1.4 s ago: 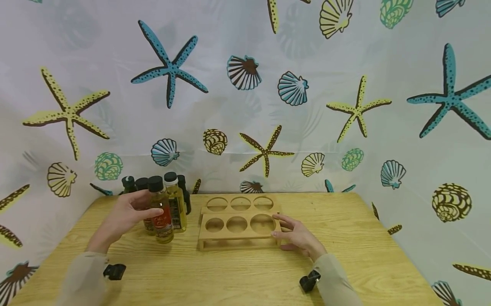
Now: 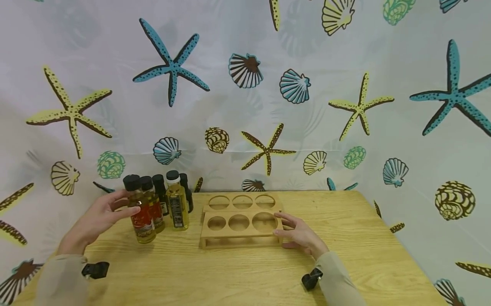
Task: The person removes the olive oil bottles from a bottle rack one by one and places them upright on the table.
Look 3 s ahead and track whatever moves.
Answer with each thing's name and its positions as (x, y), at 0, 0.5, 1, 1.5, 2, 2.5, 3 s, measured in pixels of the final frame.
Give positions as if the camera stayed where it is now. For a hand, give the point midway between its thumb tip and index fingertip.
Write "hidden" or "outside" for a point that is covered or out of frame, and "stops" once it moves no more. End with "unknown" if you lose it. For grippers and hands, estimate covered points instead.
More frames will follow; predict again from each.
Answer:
olive oil bottle with red label and black cap: (140, 211) (130, 213) (128, 216) (126, 212) stops
left hand: (137, 193) (127, 194) (126, 195) (124, 192) (122, 191) (123, 190) (116, 189)

